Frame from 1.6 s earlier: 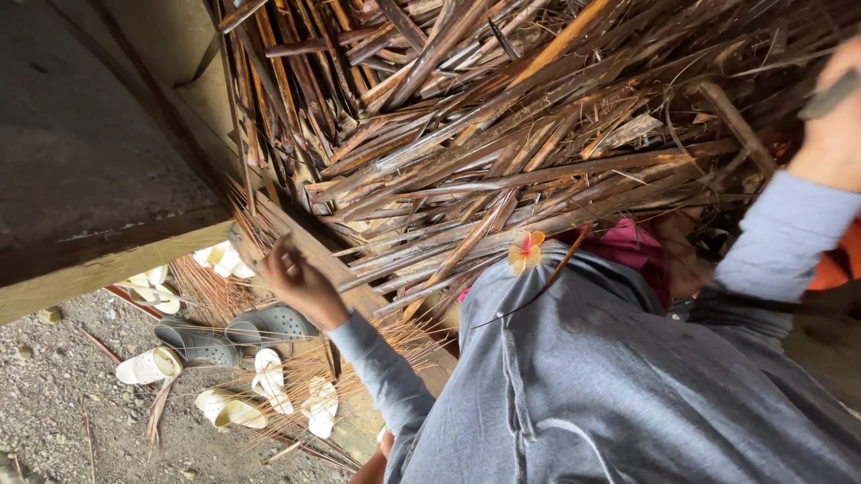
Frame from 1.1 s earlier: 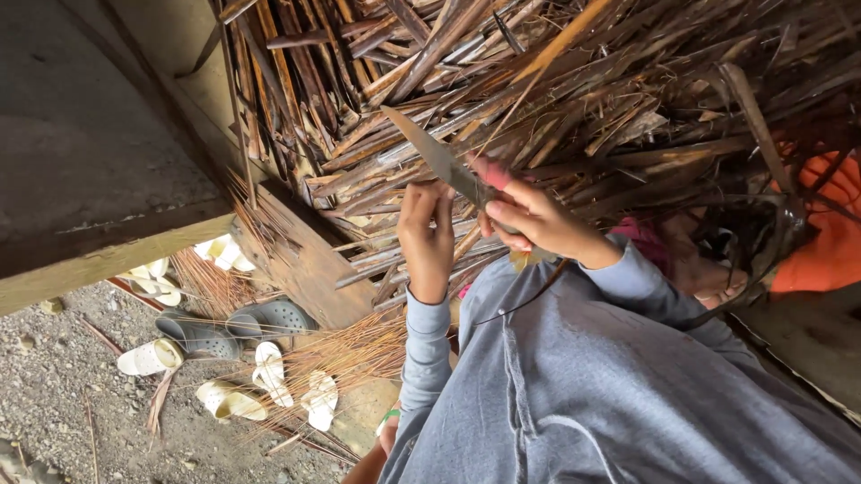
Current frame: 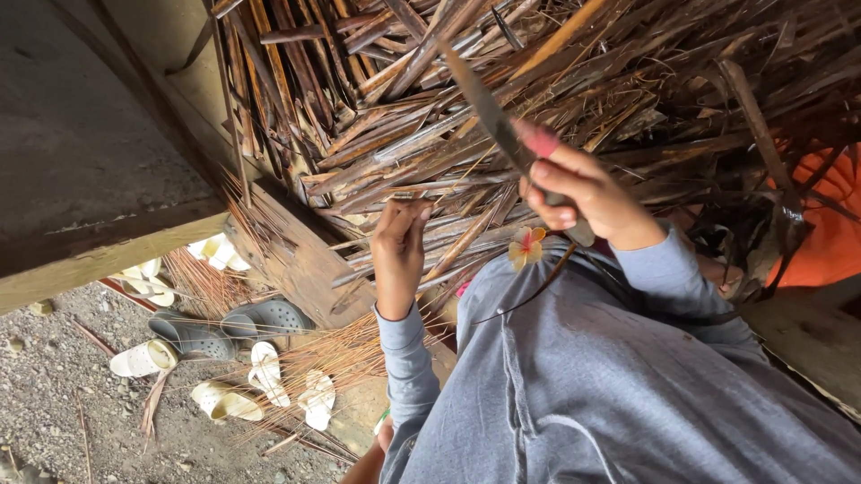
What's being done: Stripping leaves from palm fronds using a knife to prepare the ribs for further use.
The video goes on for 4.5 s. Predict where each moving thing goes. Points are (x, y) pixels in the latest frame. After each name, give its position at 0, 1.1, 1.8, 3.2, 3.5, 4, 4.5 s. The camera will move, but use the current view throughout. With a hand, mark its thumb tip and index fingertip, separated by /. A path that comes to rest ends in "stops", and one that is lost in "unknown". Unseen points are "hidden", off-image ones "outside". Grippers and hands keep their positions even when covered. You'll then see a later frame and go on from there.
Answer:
knife: (514, 148) (620, 85) (798, 104) (537, 136) (533, 155) (545, 137) hidden
thin palm rib: (552, 128) (566, 122) (538, 142) (592, 107) (585, 100) (581, 100) (419, 132)
left hand: (425, 212)/(432, 207) (388, 248)/(394, 236) (242, 268)/(245, 260) (502, 178)/(492, 158) (508, 173)/(513, 168) (499, 182)/(510, 188) (400, 201)/(413, 203)
right hand: (537, 172)/(513, 130) (631, 103)/(613, 40) outside (565, 164)/(537, 125) (561, 188)/(530, 132) (574, 172)/(557, 126) unknown

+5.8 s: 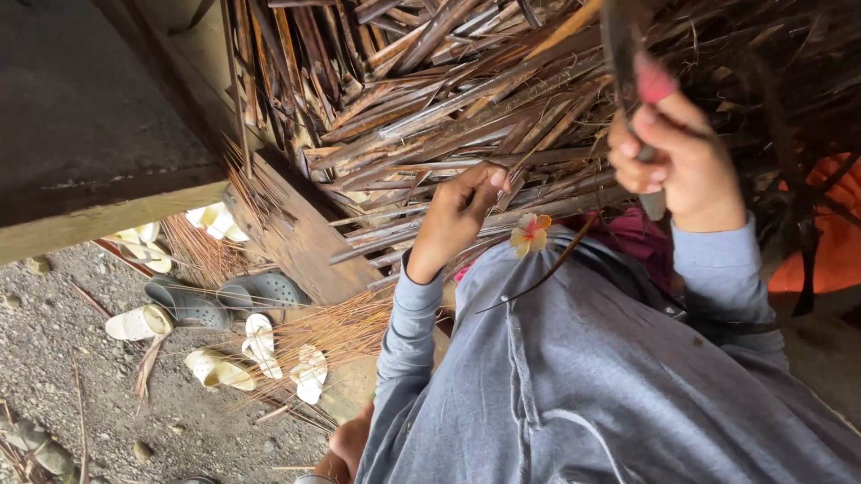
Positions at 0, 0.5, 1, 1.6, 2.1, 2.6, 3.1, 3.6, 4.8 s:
knife: (627, 94) (704, 120) (761, 139) (822, 29) (806, 18) (676, 47) (533, 124) (537, 153) (542, 136)
long orange-brown palm leaflet with rib: hidden hidden hidden hidden outside outside outside outside (693, 11)
left hand: (499, 176)/(509, 194) (300, 262)/(302, 260) (307, 214)/(308, 221) outside outside (450, 62)/(448, 74) (496, 139)/(504, 127) (512, 157)/(521, 180) (533, 164)/(529, 145)

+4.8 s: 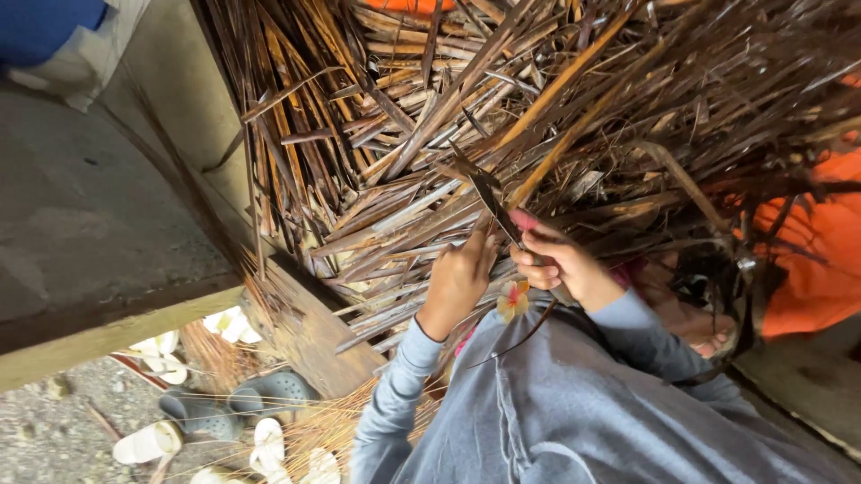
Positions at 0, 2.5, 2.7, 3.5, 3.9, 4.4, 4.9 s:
knife: (503, 219) hidden hidden (594, 181) (592, 191) (526, 217) (496, 232)
long orange-brown palm leaflet with rib: (592, 118) (216, 208) (315, 190) (373, 183) (395, 177) (411, 185) (438, 174)
left hand: (496, 243)/(492, 228) (302, 337)/(306, 324) (343, 279)/(342, 259) (383, 263)/(396, 266) (398, 259)/(407, 241) (403, 266)/(419, 249) (461, 240)/(471, 230)

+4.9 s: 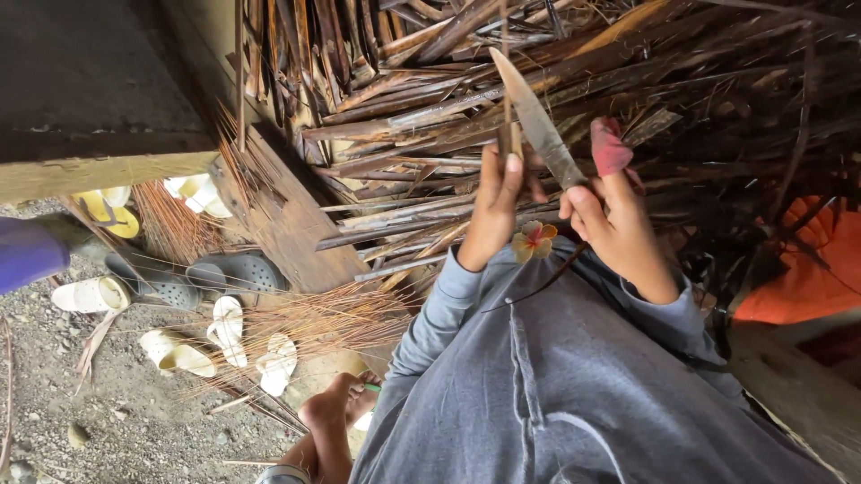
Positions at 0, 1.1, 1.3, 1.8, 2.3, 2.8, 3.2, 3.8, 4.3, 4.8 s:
knife: (558, 159) (515, 170) (480, 186) (594, 115) (497, 190) (679, 95) (620, 93) (547, 134) (622, 103) (491, 184)
long orange-brown palm leaflet with rib: (506, 67) (535, 83) (560, 97) (565, 115) (610, 106) (590, 109) (589, 92) (649, 55) (590, 100) (599, 94)
left hand: (510, 158)/(521, 149) (461, 178)/(466, 192) (465, 195)/(473, 213) (451, 216)/(451, 241) (472, 208)/(478, 204) (420, 223)/(414, 239) (459, 200)/(460, 196) (511, 147)/(520, 152) (457, 188)/(465, 194) (467, 184)/(474, 191)
right hand: (579, 186)/(588, 128) (552, 206)/(539, 150) (510, 213)/(484, 175) (612, 127)/(595, 87) (520, 211)/(494, 182) (685, 100)/(678, 50) (628, 117)/(631, 62) (567, 169)/(564, 110) (638, 123)/(621, 74) (516, 210)/(492, 172)

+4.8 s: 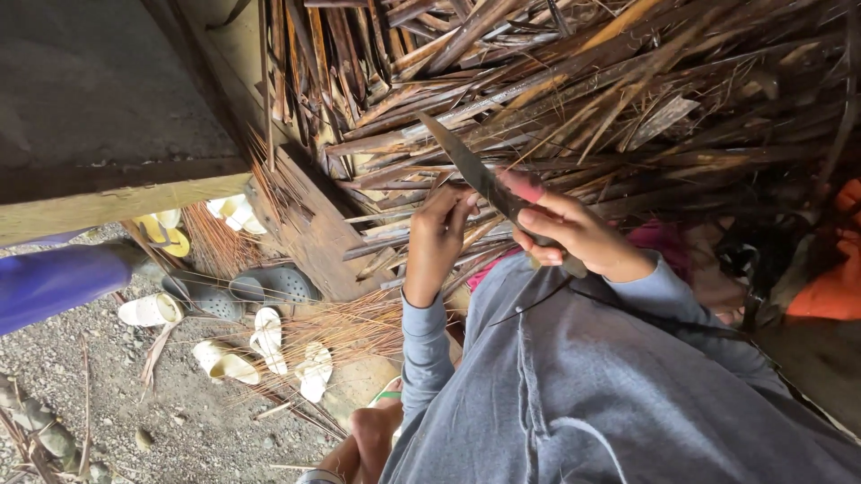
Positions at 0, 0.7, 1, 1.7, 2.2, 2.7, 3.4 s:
knife: (498, 194) (619, 120) (555, 162) (730, 105) (601, 137) (700, 122) (654, 102)
long orange-brown palm leaflet with rib: (599, 97) (630, 92) (662, 106) (656, 118) (661, 104) (641, 130) (593, 119)
left hand: (474, 195)/(481, 201) (482, 195)/(487, 197) (510, 186)/(517, 184) (467, 198)/(474, 197) (478, 194)/(489, 191) (425, 222)/(436, 207) (416, 221)/(426, 214)
right hand: (524, 217)/(498, 181) (629, 153)/(623, 94) (578, 193)/(561, 153) (734, 121)/(742, 61) (621, 167)/(613, 130) (706, 141)/(707, 110) (649, 133)/(678, 77)

